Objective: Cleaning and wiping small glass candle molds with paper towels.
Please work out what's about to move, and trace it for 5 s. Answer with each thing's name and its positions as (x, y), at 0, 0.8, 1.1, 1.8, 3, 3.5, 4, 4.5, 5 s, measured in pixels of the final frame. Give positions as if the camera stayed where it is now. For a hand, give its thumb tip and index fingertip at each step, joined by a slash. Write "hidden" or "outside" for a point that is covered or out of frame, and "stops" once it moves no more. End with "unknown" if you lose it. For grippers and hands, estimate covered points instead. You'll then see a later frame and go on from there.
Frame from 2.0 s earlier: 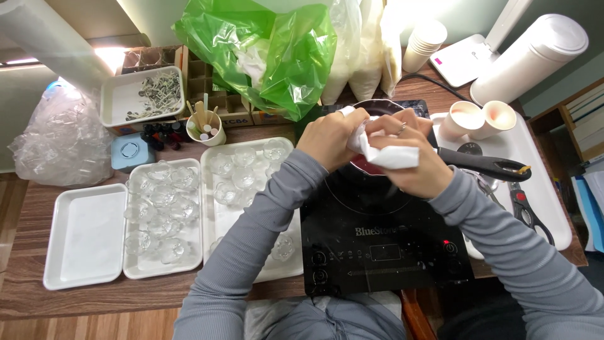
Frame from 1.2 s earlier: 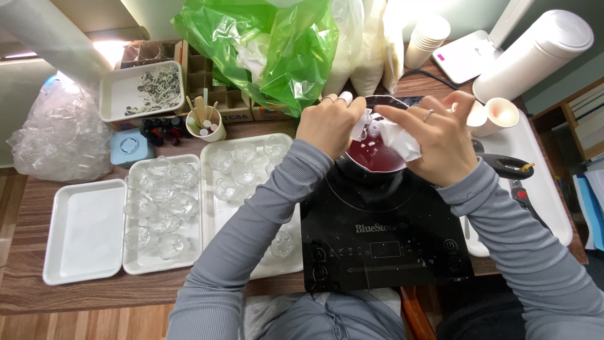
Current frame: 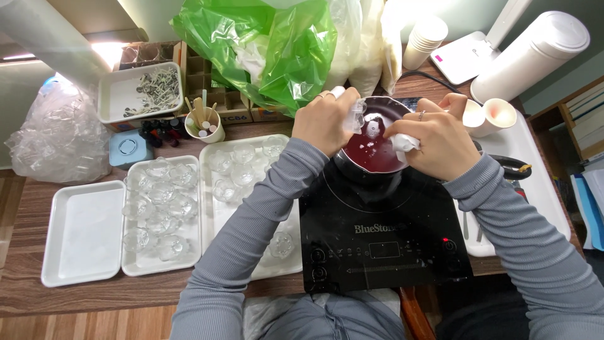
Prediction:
white paper towel: (404, 144) (385, 128) (382, 137) (388, 142) (382, 143) (389, 145) (403, 141) (410, 128) (381, 125)
small clear glass candle mold: (355, 116) (351, 120) (361, 121) (367, 127) (372, 122) (374, 113) (375, 117) (355, 111) (347, 119)
left hand: (347, 119)/(352, 99) (370, 131)/(366, 102) (368, 124)/(368, 103) (363, 124)/(365, 115) (361, 118)/(361, 108) (369, 103)/(365, 98) (366, 101)/(364, 99) (370, 124)/(342, 86) (359, 129)/(357, 102)
right hand: (401, 145)/(390, 137) (370, 137)/(371, 120) (369, 146)/(363, 127) (378, 152)/(369, 139) (376, 146)/(365, 133) (381, 132)/(369, 108) (398, 140)/(376, 132) (397, 133)/(388, 121) (363, 130)/(351, 118)

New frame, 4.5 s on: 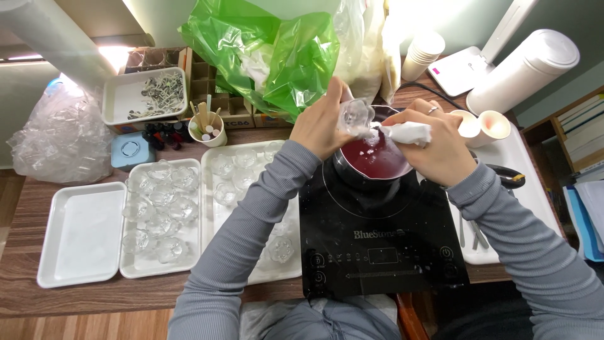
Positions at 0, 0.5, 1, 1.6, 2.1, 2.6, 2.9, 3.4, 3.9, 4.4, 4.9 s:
white paper towel: (408, 134) (380, 131) (383, 144) (402, 126) (301, 165) (242, 202) (236, 210) (245, 205) (255, 201) (284, 201) (372, 209)
small clear glass candle mold: (355, 117) (348, 125) (362, 127) (333, 124) (264, 164) (210, 227) (219, 226) (228, 222) stops
small glass candle mold with wax residue: hidden hidden hidden hidden hidden (215, 260) (215, 260) (215, 260) (214, 254) (223, 235) (293, 201)
left hand: (369, 130)/(343, 93) (359, 134)/(357, 108) (349, 120)/(356, 111) (357, 142)/(324, 110) (281, 180)/(254, 148) (219, 239)/(194, 220) (223, 235)/(197, 217) (211, 247)/(190, 233) (224, 270)/(202, 243) (236, 246)/(208, 220) (301, 211)/(283, 182)
right hand: (395, 139)/(387, 127) (362, 135)/(351, 123) (379, 160)/(365, 140) (398, 132)/(392, 117) (288, 178)/(272, 162) (233, 212)/(221, 205) (236, 219)/(221, 214) (239, 215)/(225, 208) (244, 214)/(235, 206) (281, 189)/(269, 178) (389, 190)/(379, 172)

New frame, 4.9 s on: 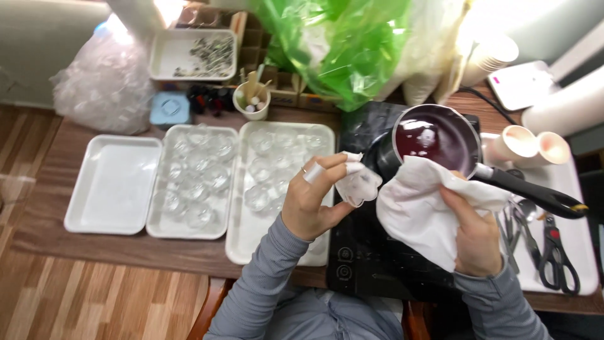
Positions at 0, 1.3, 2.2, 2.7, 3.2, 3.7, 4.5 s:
white paper towel: (425, 208) (489, 137) (489, 139) (523, 121) (528, 127) (484, 144) (501, 136)
small glass candle mold with wax residue: (358, 184) (454, 122) (458, 123) (447, 118) (442, 113) (445, 127) (447, 112)
left hand: (359, 196)/(354, 163) (449, 135)/(455, 105) (456, 138)/(461, 112) (456, 146)/(451, 98) (447, 134)/(454, 100) (451, 152)/(447, 126) (442, 131)/(429, 114)
right hand: (450, 192)/(440, 172) (478, 142)/(463, 125) (481, 138)/(467, 128) (530, 109)/(520, 95) (510, 124)/(506, 102) (478, 156)/(460, 129) (517, 118)/(470, 108)

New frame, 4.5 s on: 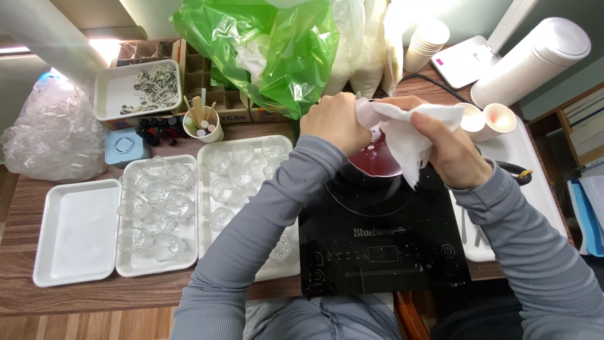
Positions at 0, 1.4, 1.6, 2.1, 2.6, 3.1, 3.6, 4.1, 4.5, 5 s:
white paper towel: (411, 132) (414, 106) (399, 124) (399, 123) (398, 120) (382, 125) (388, 138) (391, 142) (427, 111) (419, 111)
small glass candle mold with wax residue: (366, 113) (359, 112) (356, 116) (354, 124) (353, 124) (361, 124) (370, 130) (369, 132) (360, 120) (352, 121)
left hand: (366, 133)/(353, 118) (365, 130)/(350, 110) (365, 137)/(351, 115) (375, 147)/(348, 102) (368, 139)/(359, 102) (368, 132)/(357, 108) (365, 137)/(366, 115) (368, 133)/(365, 118) (377, 134)/(353, 100) (373, 145)/(368, 115)
right hand: (417, 114)/(380, 109) (414, 100)/(409, 85) (382, 133)/(387, 107) (385, 130)/(391, 112) (397, 124)/(403, 97) (381, 140)/(367, 123) (385, 135)/(377, 129) (394, 131)/(377, 126) (451, 94)/(438, 80) (419, 117)/(408, 104)

